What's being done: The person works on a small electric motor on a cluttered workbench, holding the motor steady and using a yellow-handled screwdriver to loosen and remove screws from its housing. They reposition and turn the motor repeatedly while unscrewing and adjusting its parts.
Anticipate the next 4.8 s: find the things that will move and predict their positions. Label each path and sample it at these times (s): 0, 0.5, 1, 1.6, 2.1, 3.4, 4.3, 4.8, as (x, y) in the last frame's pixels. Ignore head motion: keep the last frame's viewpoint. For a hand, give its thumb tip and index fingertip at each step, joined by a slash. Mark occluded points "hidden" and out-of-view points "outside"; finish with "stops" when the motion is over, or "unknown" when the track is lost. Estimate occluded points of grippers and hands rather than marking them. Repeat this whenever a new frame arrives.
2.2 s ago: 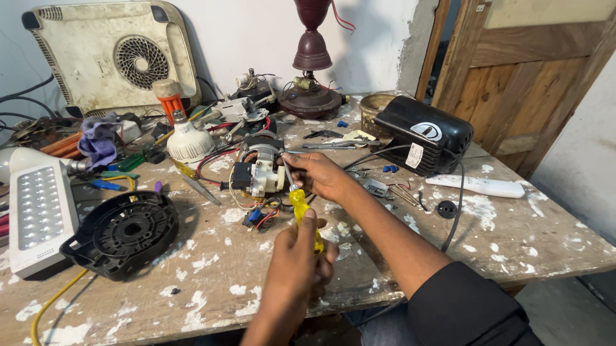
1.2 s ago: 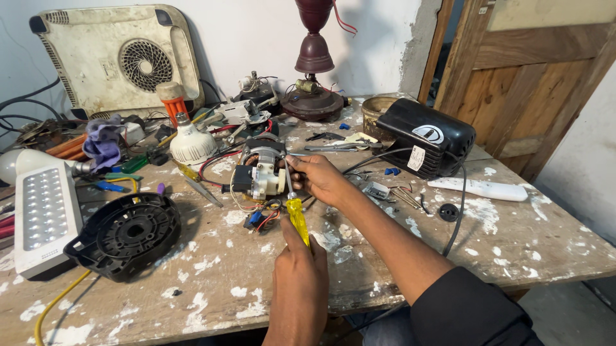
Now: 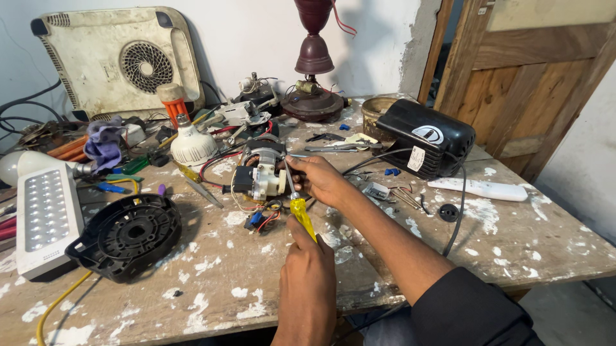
yellow-handled screwdriver: (298, 209) (300, 206) (292, 202) (286, 194) (278, 193) (283, 192) (284, 197) (292, 196)
left hand: (320, 247)/(284, 220) (321, 242)/(287, 217) (310, 235)/(277, 208) (297, 216)/(279, 215) (272, 230)/(266, 214) (290, 237)/(283, 209) (293, 230)/(286, 213) (301, 226)/(289, 208)
right hand: (288, 158)/(280, 169) (288, 159)/(281, 169) (291, 157)/(288, 164) (288, 161)/(285, 154) (289, 160)/(286, 154) (284, 160)/(281, 154) (287, 163)/(278, 149) (284, 164)/(280, 149)

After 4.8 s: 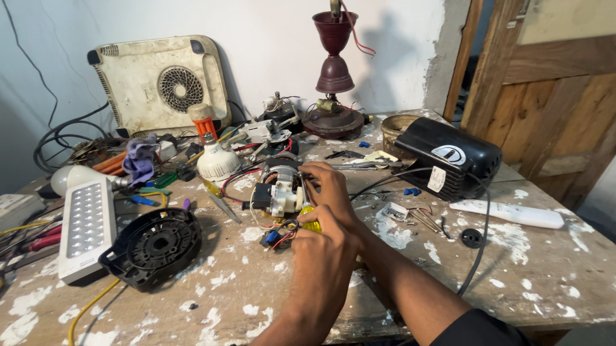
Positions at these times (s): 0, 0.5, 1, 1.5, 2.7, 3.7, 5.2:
yellow-handled screwdriver: (309, 213) (305, 211) (300, 200) (302, 212) (292, 217) (298, 215) (292, 218)
left hand: (318, 243)/(306, 225) (321, 239)/(312, 216) (318, 229)/(310, 209) (310, 216)/(302, 216) (278, 220)/(301, 222) (313, 255)/(292, 220) (289, 267)/(286, 223)
right hand: (304, 180)/(301, 165) (299, 193)/(302, 166) (296, 186)/(297, 166) (300, 180)/(298, 165) (302, 182)/(301, 168) (311, 186)/(303, 178) (302, 180)/(302, 169)

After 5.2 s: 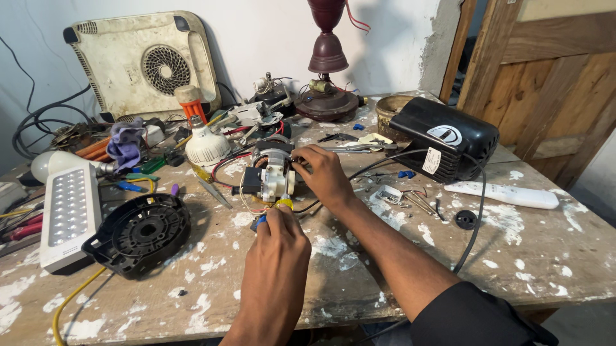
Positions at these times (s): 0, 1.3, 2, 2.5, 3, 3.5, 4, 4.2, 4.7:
yellow-handled screwdriver: (285, 203) (293, 194) (293, 195) (291, 195) (294, 203) (296, 198) (300, 201) (296, 203) (300, 199)
left hand: (282, 252)/(278, 208) (291, 238)/(286, 211) (304, 205)/(296, 219) (288, 194)/(302, 201) (291, 207)/(308, 213) (302, 250)/(298, 207) (321, 217)/(290, 196) (310, 223)/(304, 231) (306, 206)/(323, 219)

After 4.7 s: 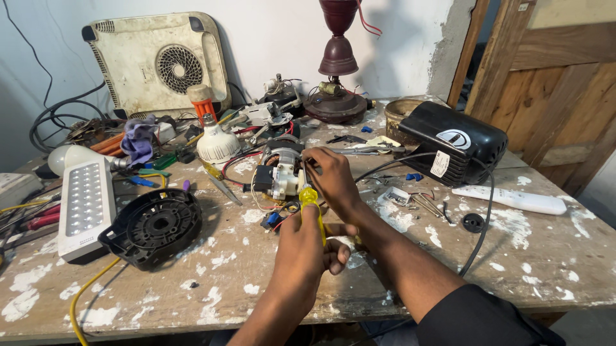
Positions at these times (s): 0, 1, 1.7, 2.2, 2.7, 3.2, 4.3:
yellow-handled screwdriver: (308, 198) (296, 200) (295, 193) (288, 194) (288, 201) (287, 202) (306, 203)
left hand: (314, 205)/(330, 218) (312, 203)/(274, 183) (293, 234)/(287, 211) (284, 197)/(281, 208) (274, 201)/(289, 208) (261, 197)/(295, 222) (301, 210)/(306, 218)

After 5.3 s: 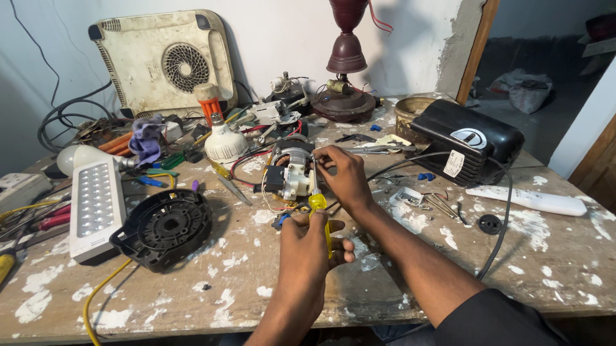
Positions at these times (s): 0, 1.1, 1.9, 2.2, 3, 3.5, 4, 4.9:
left hand: (319, 211)/(322, 218) (335, 259)/(329, 199) (324, 234)/(313, 200) (329, 234)/(313, 211) (323, 207)/(322, 193) (321, 209)/(312, 194) (344, 236)/(310, 204) (344, 211)/(332, 200)

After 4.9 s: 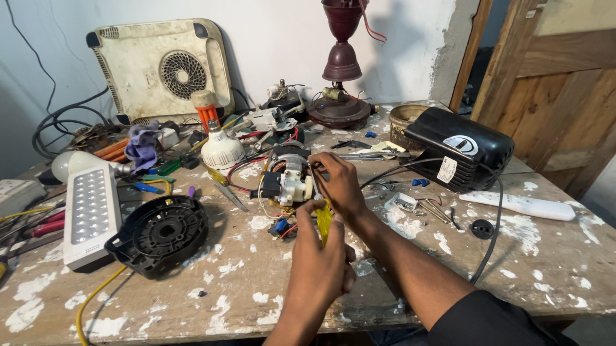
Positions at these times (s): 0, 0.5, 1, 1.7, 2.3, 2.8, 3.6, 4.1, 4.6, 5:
left hand: (340, 216)/(328, 206) (355, 227)/(325, 207) (335, 242)/(301, 215) (333, 243)/(303, 226) (327, 241)/(310, 223) (330, 236)/(313, 221) (328, 227)/(323, 228) (327, 206)/(338, 217) (325, 212)/(328, 216) (326, 270)/(322, 210)

